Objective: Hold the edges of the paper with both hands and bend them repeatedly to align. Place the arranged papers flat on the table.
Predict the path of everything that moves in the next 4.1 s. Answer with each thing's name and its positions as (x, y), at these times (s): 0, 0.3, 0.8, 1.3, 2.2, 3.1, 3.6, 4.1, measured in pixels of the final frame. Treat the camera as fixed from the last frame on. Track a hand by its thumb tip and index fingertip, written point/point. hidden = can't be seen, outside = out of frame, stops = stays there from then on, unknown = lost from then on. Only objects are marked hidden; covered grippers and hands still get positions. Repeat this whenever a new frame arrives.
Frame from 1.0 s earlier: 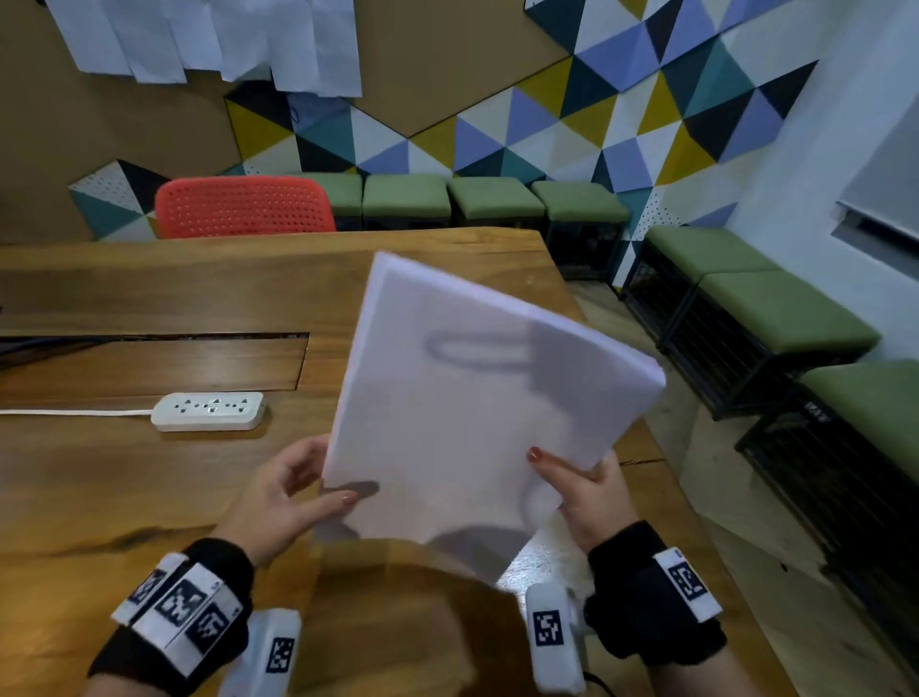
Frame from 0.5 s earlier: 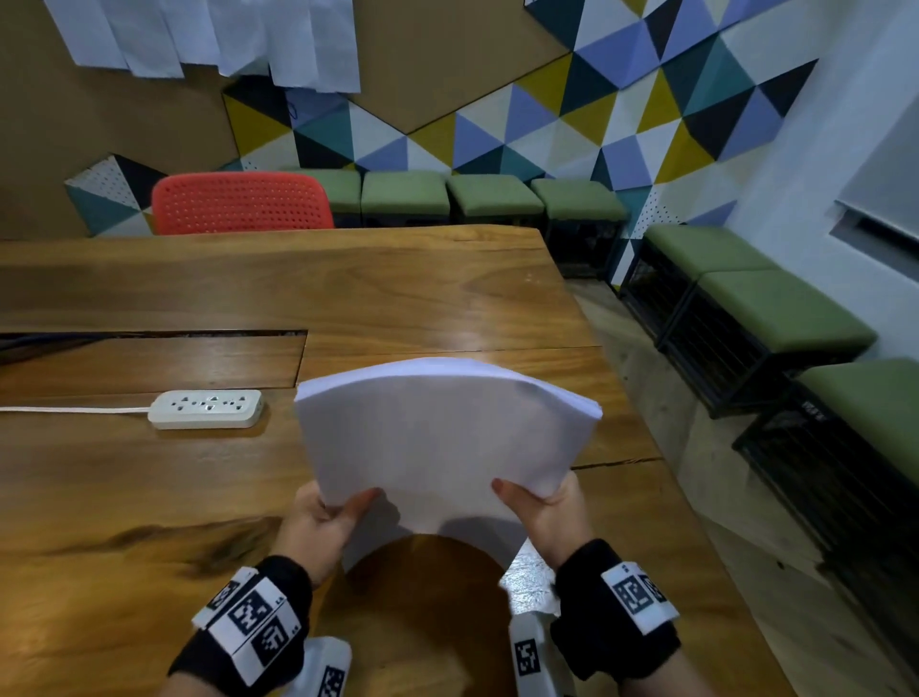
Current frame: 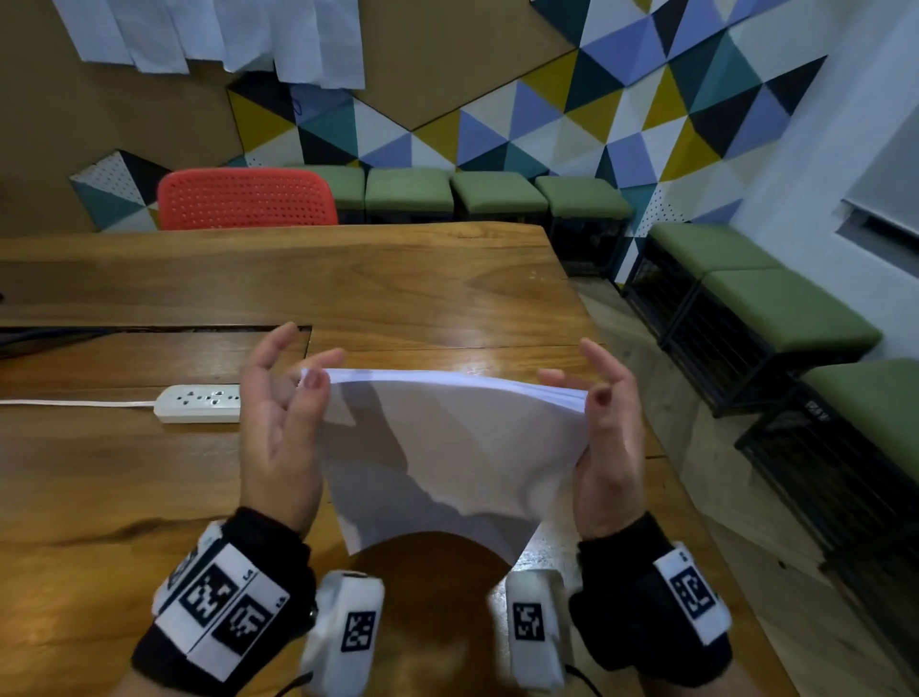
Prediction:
stack of white paper: (445, 457) (447, 455) (451, 455) (449, 448) (451, 449) (441, 449) (432, 502) (429, 526)
left hand: (329, 369)/(302, 328) (330, 342)/(365, 387) (338, 346)/(371, 356) (337, 348)/(372, 356) (382, 434)/(399, 421) (385, 483)/(376, 479) (376, 531)/(370, 508) (368, 547)/(356, 539)
right hand: (588, 385)/(578, 342) (577, 378)/(548, 377) (581, 382)/(540, 392) (592, 377)/(548, 370) (512, 448)/(511, 447) (489, 492)/(496, 485) (488, 540)/(490, 514) (492, 553)/(504, 534)

